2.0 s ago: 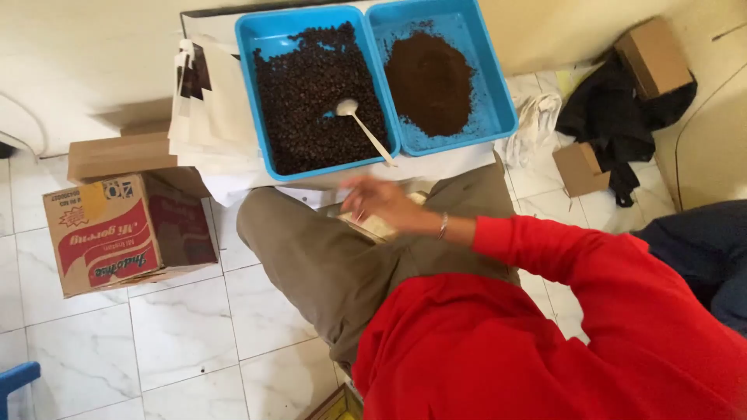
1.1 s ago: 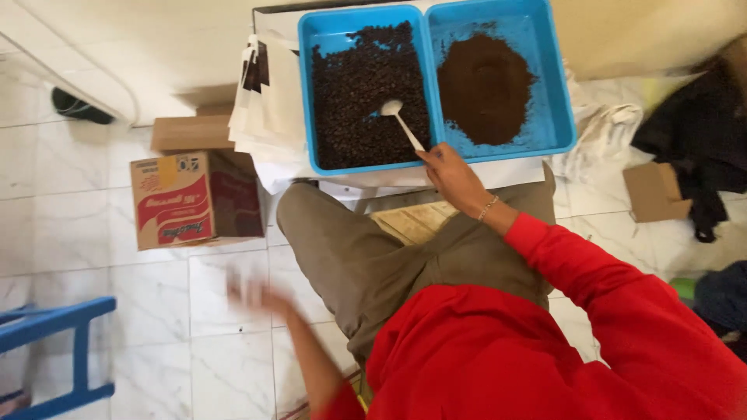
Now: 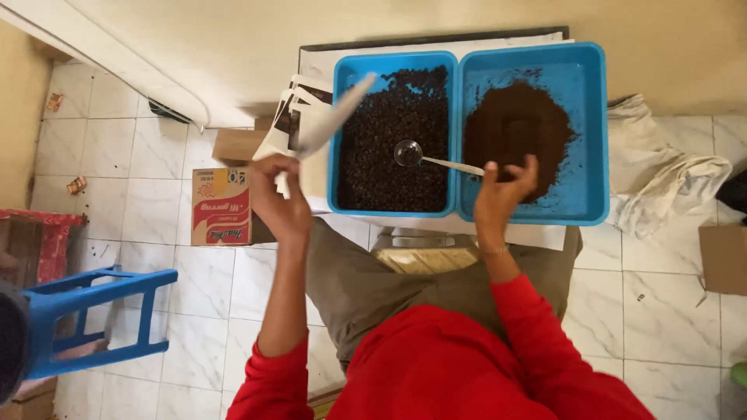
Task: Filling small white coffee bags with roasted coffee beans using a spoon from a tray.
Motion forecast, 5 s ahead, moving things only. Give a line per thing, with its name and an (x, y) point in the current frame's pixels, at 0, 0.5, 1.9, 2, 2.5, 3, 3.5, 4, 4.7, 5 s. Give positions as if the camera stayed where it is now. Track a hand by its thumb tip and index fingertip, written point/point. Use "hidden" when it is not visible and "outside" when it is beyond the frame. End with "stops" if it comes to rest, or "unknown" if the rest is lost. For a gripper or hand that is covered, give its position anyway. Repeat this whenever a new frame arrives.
metal spoon: (437, 161) (402, 193) stops
white Toraja coffee bag: (330, 119) (369, 192) (357, 224) (357, 225) (374, 240) (382, 247) (391, 237) (367, 202) (361, 190) (354, 189)
left hand: (295, 161)/(293, 162) (336, 221)/(326, 202) (346, 209)/(353, 205) (343, 210)/(352, 210) (359, 229)/(363, 235) (377, 235)/(368, 250) (393, 252)/(383, 254) (360, 237)/(341, 226) (327, 229)/(328, 239) (320, 239)/(316, 244)
right hand: (488, 165)/(525, 157) (411, 174)/(404, 161) (401, 216)/(401, 213) (400, 218)/(399, 215) (381, 226)/(372, 218) (385, 238)/(374, 240) (395, 217)/(396, 218) (411, 212)/(400, 174) (424, 182)/(433, 169) (424, 174)/(432, 169)

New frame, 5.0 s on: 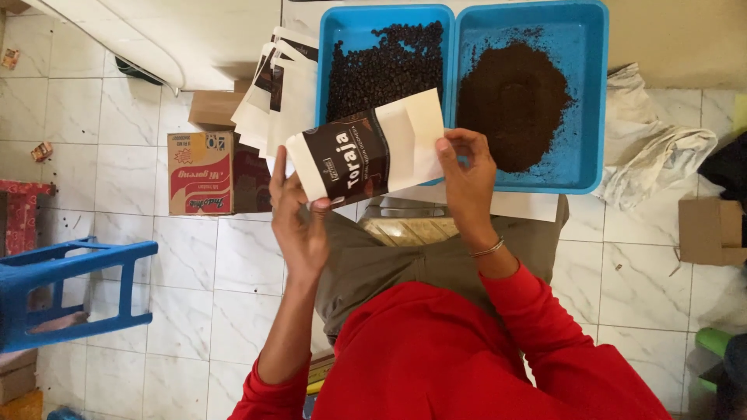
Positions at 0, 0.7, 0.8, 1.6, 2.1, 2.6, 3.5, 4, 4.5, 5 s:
metal spoon: (432, 130) (432, 130) (432, 130) (432, 130) (432, 130) (432, 130) (417, 130) (431, 128) (418, 111) (435, 107)
white Toraja coffee bag: (368, 152) (353, 159) (352, 160) (360, 152) (379, 151) (403, 203) (367, 254) (310, 226) (311, 168) (313, 141)
left hand: (329, 199)/(325, 205) (303, 199)/(299, 198) (305, 202)/(300, 194) (304, 173)/(310, 175) (363, 201)/(339, 188) (436, 241)/(372, 132) (416, 374)/(283, 383) (303, 215)/(283, 168) (348, 177)/(291, 122) (360, 151)/(319, 90)
right hand: (442, 141)/(449, 138) (427, 153)/(423, 164) (427, 155)/(420, 167) (446, 154)/(430, 163) (452, 143)/(432, 152) (415, 165)/(405, 170) (465, 150)/(466, 141) (461, 149)/(464, 134) (446, 106)/(434, 104) (466, 111)/(455, 107)

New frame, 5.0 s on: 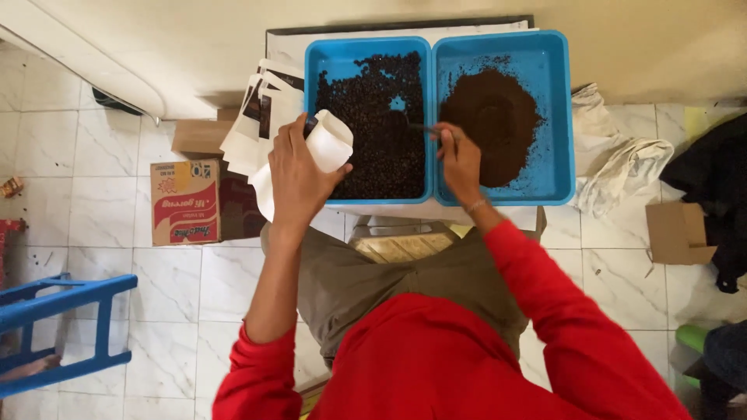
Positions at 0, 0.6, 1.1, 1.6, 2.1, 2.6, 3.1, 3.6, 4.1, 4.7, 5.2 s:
metal spoon: (420, 127) (448, 116) (435, 135) (437, 135) (443, 131) (433, 130) (427, 157) (406, 150) (387, 146) (425, 114) (452, 60)
white Toraja coffee bag: (303, 163) (332, 152) (327, 167) (325, 192) (361, 191) (359, 194) (348, 196) (343, 202) (345, 200) stops
left hand: (350, 171)/(308, 115) (375, 153)/(349, 111) (367, 155)/(331, 143) (371, 192)/(340, 155) (393, 178)/(376, 157) (365, 164)/(364, 154) (334, 161)/(355, 160) (324, 168)/(350, 160) (335, 168)/(356, 162) (343, 163)/(359, 159) (349, 161)/(365, 159)
right hand: (447, 128)/(437, 126) (473, 131)/(459, 126) (453, 151)/(443, 145) (462, 150)/(450, 146) (482, 146)/(465, 139) (463, 154)/(448, 146) (450, 175)/(444, 166) (432, 149)/(430, 143) (405, 134)/(400, 134) (444, 122)/(440, 117) (483, 84)/(473, 77)

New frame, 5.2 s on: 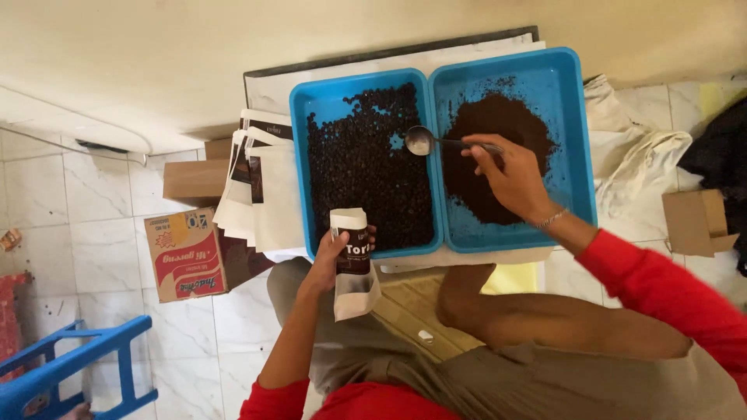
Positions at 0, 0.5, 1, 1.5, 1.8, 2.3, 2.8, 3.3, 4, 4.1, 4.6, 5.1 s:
metal spoon: (446, 142) (426, 140) (408, 149) (413, 154) (400, 155) (404, 154) (410, 120) (385, 124) (410, 125) (409, 135) (411, 157) (406, 96)
white Toraja coffee bag: (354, 262) (351, 260) (350, 246) (345, 237) (341, 237) (343, 238) (344, 223) (355, 202) (325, 216) (325, 216) (333, 223) (347, 225)
left hand: (348, 228)/(362, 219) (340, 232)/(354, 223) (335, 217)/(350, 197) (348, 195)/(331, 186) (342, 197)/(326, 190) (345, 202)/(328, 194) (345, 193)/(346, 178) (362, 178)/(338, 157) (329, 199)/(287, 183) (332, 198)/(288, 182) (342, 200)/(305, 177) (350, 196)/(340, 177)
right hand: (475, 147)/(463, 139) (459, 146)/(448, 142) (427, 152)/(419, 146) (425, 158)/(418, 152) (409, 152)/(403, 148) (417, 148)/(411, 149) (444, 89)/(433, 99) (405, 101)/(392, 110) (428, 111)/(420, 114) (425, 130)/(415, 129) (423, 141)/(419, 140) (443, 55)/(427, 73)

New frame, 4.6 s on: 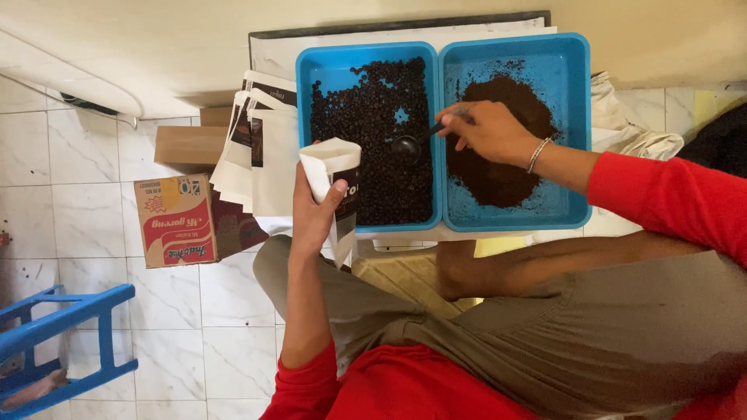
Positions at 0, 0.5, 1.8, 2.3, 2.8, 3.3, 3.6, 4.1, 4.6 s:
metal spoon: (428, 133) (434, 64) (416, 138) (427, 103) (401, 90) (421, 86) (422, 90) (406, 75) (409, 87)
white Toraja coffee bag: (336, 198) (351, 201) (337, 198) (341, 207) (353, 184) (315, 182) (291, 182) (267, 174) (313, 190)
left hand: (348, 175)/(309, 143) (357, 172)/(348, 147) (340, 163)/(302, 148) (352, 167)/(323, 148) (369, 147)/(339, 124) (326, 141)/(288, 127) (294, 141)/(246, 131) (265, 147)/(203, 133) (320, 159)/(288, 135)
right hand: (444, 117)/(439, 115) (486, 18)/(461, 38) (429, 137)/(420, 134) (463, 68)/(451, 75) (434, 60)/(416, 72) (458, 59)/(441, 68) (441, 75)/(434, 78) (423, 68)/(414, 69) (438, 58)/(426, 71)

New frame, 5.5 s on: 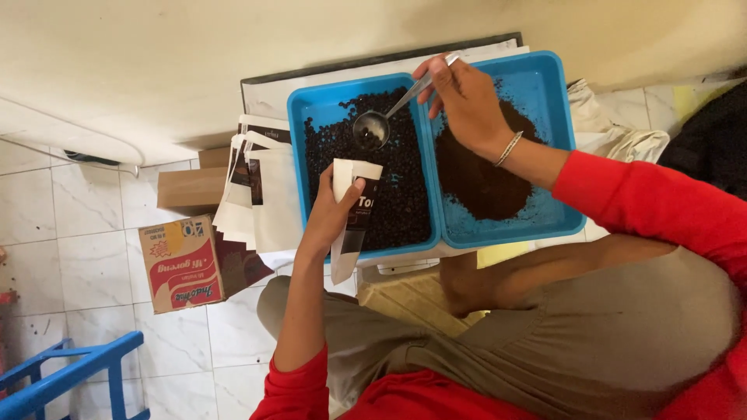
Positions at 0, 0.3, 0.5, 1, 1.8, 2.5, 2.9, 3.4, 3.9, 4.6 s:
metal spoon: (397, 106) (398, 114) (396, 118) (394, 124) (391, 120) (398, 124) (413, 146) (404, 115) (370, 137) (404, 128)
white Toraja coffee bag: (351, 217) (340, 224) (339, 228) (329, 235) (335, 231) (330, 225) (327, 235) (340, 236) (349, 219) (331, 226)
left hand: (359, 181)/(338, 163) (344, 187)/(324, 171) (340, 189)/(322, 173) (329, 195)/(311, 182) (337, 195)/(323, 178) (334, 181)/(306, 171) (326, 195)/(303, 183) (341, 200)/(327, 186) (353, 182)/(328, 163) (333, 186)/(306, 177)
right hand: (436, 63)/(415, 82) (432, 69)/(415, 89) (426, 75)/(411, 92) (422, 79)/(408, 97) (420, 80)/(406, 97) (411, 100)/(404, 103) (413, 124)/(412, 132) (432, 69)/(419, 90) (383, 113)/(372, 126) (419, 126)/(409, 124)

